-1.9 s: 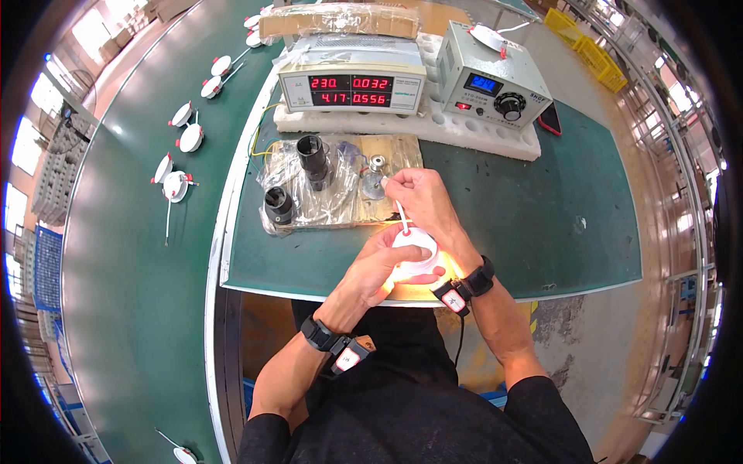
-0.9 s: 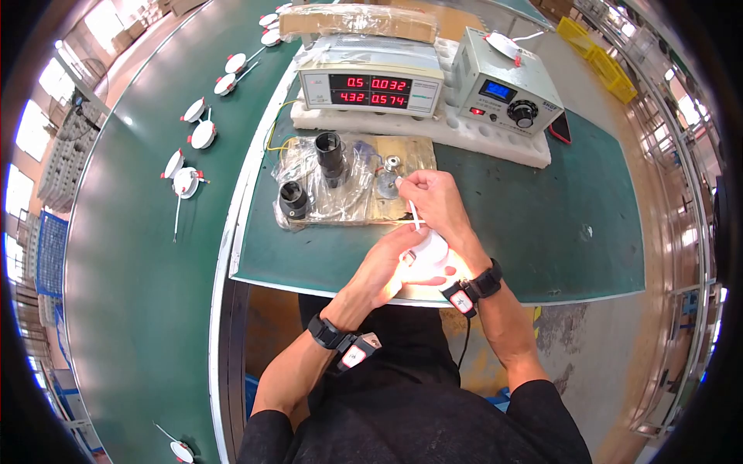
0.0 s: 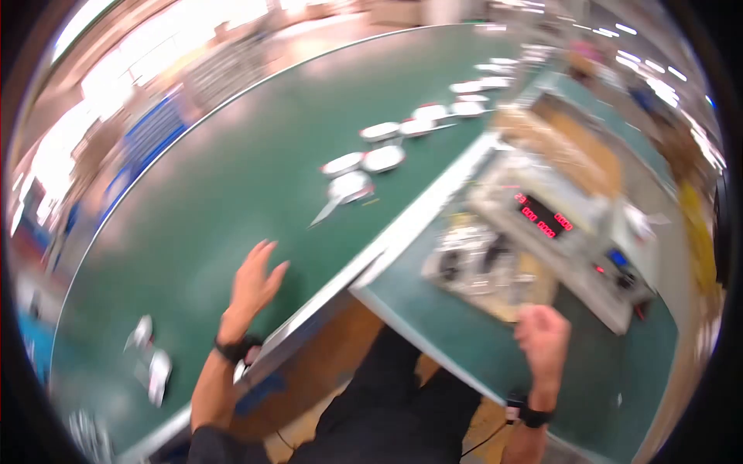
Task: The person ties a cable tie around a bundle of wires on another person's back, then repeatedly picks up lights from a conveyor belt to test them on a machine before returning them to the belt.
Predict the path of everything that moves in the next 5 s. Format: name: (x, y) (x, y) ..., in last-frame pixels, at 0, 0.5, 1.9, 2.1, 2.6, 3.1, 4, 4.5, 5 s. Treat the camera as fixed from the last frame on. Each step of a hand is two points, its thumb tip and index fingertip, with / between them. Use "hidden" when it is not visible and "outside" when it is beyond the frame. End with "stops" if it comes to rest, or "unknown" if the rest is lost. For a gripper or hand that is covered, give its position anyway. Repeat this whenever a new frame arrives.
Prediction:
white round downlight with red clips: (349, 187) (358, 234) (507, 358) (515, 359) (526, 357) stops
left hand: (281, 267)/(271, 245) (335, 253)/(331, 243) (513, 365)/(520, 343) (523, 369)/(529, 343) (536, 361)/(546, 343) (541, 357)/(547, 341) (542, 359)/(547, 345) (540, 360)/(545, 346) (540, 338)/(543, 347)
right hand: (528, 308)/(521, 318) (509, 335)/(513, 327) (537, 305)/(524, 311) stops

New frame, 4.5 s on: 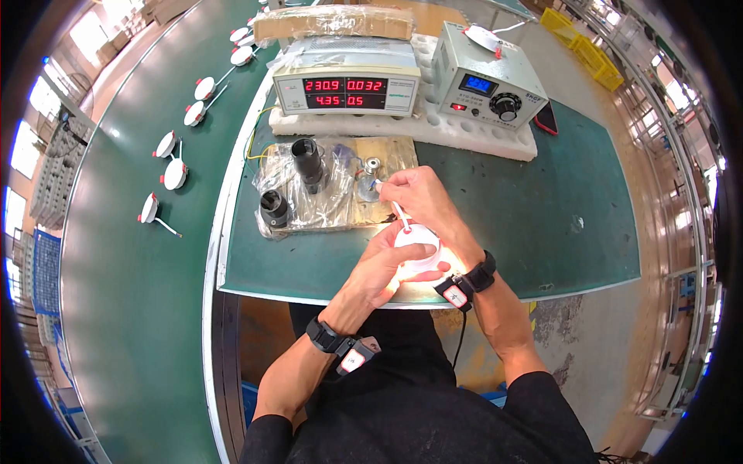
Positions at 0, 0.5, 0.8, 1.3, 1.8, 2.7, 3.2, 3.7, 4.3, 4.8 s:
white round downlight with red clips: (417, 247) (419, 247) (419, 246) (306, 281) outside stops
white round downlight with red clips: (149, 209) (149, 209) (149, 209) (149, 209) (149, 209) (329, 293) (393, 318) (412, 300) (410, 264) (422, 252)
left hand: (432, 249)/(432, 227) (413, 227)/(430, 229) (422, 235)/(429, 229) (283, 275)/(294, 268) (146, 385)/(129, 370) (214, 317)/(216, 299) (317, 290)/(336, 282) (325, 254)/(342, 253) (406, 270)/(408, 246) (418, 254)/(422, 228)
right hand: (382, 190)/(388, 201) (382, 189)/(387, 200) (382, 188)/(387, 202) (382, 181)/(387, 202) (374, 185)/(379, 207) (284, 331)/(267, 285) (357, 328)/(349, 311) (357, 274)/(353, 278) (375, 193)/(372, 209) (382, 186)/(391, 205)

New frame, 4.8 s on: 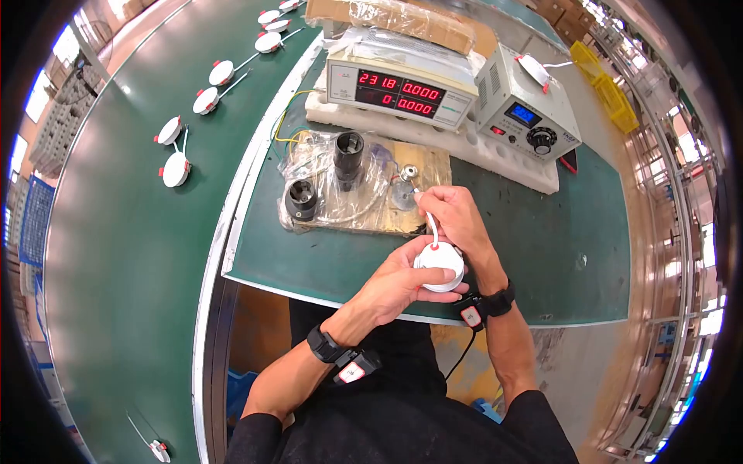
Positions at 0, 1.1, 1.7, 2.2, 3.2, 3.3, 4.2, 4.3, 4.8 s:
white round downlight with red clips: (439, 267) (437, 263) (436, 263) (439, 264) (170, 352) (166, 377) (145, 445) stops
white round downlight with red clips: (175, 169) (175, 169) (175, 169) (175, 169) (175, 169) (175, 169) (166, 195) (147, 199) (165, 118)
white round downlight with red clips: (169, 131) (169, 131) (169, 131) (169, 131) (169, 131) (169, 131) (169, 131) (169, 131) (204, 76)
left hand: (451, 273)/(454, 246) (460, 263)/(457, 248) (460, 267)/(458, 249) (444, 243)/(457, 249) (144, 372)/(146, 366) (144, 396)/(142, 395) (171, 175)/(148, 158) (166, 175)/(146, 154) (186, 97)/(196, 83)

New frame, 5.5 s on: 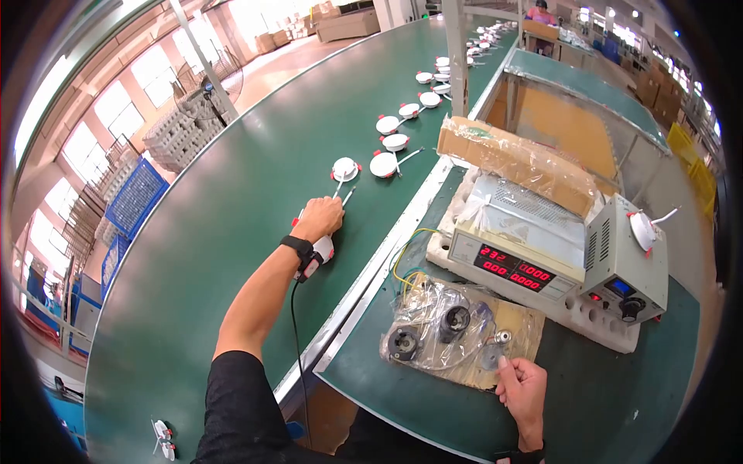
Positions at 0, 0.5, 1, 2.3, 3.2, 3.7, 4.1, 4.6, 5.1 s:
white round downlight with red clips: (304, 224) (259, 274) (262, 296) (669, 385) stops
white round downlight with red clips: (345, 169) (345, 169) (345, 169) (345, 169) (333, 188) (398, 332) outside outside outside
white round downlight with red clips: (322, 248) (293, 290) (283, 318) (568, 410) stops
left hand: (335, 215)/(332, 211) (299, 245)/(295, 246) (299, 280)/(293, 274) (610, 396)/(618, 375) (318, 213)/(315, 215) outside outside outside (413, 432)/(435, 422)
right hand: (502, 362)/(497, 376) (504, 365)/(498, 378) (505, 368)/(499, 380) outside (503, 420)/(498, 425) outside outside outside (443, 461)/(428, 459)

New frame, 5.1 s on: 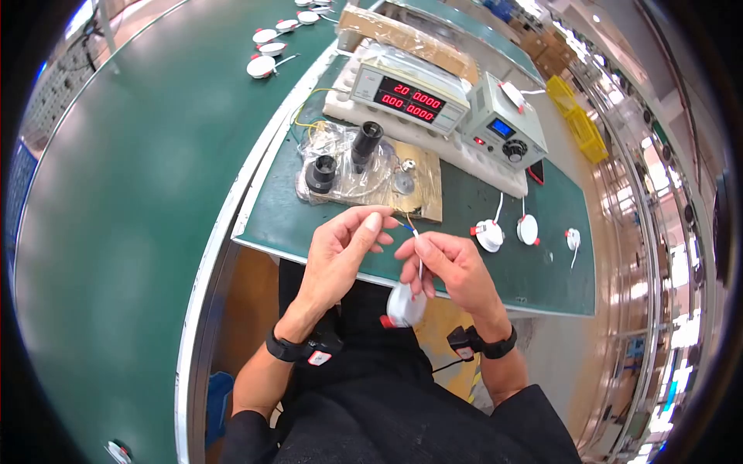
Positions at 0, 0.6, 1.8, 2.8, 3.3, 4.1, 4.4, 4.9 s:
white round downlight with red clips: (405, 305) (494, 294) (459, 236) (458, 214) (463, 215) (468, 217) stops
left hand: (377, 219)/(390, 212) (440, 217)/(445, 228) (442, 256)/(436, 230) (444, 245)/(443, 223) (443, 240)/(439, 220) (445, 237)/(440, 223) (448, 241)/(443, 224) (448, 242)/(444, 226)
right hand: (423, 240)/(402, 258) (449, 260)/(436, 265) (428, 187)/(420, 201) (422, 187)/(423, 207) stops

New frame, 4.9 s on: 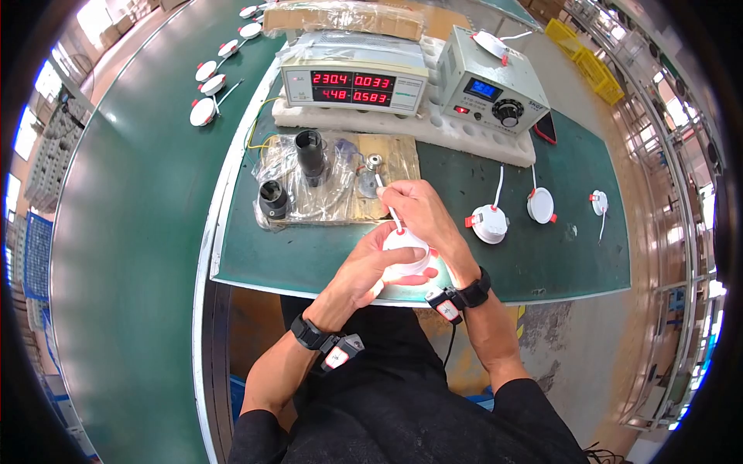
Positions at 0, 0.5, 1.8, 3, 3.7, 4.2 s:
white round downlight with red clips: (405, 253) (406, 255) (123, 462) hidden hidden hidden
white round downlight with red clips: (202, 111) (202, 111) (202, 111) (414, 307) (414, 300) (410, 271)
left hand: (421, 254)/(421, 230) (419, 250)/(423, 231) (161, 214)/(142, 189) (353, 242)/(362, 225) (367, 246)/(372, 213) (388, 261)/(396, 235)
right hand: (385, 193)/(394, 214) (383, 192)/(392, 214) (392, 184)/(392, 204) (402, 283)/(393, 291) (393, 268)/(385, 277) (405, 208)/(389, 226)

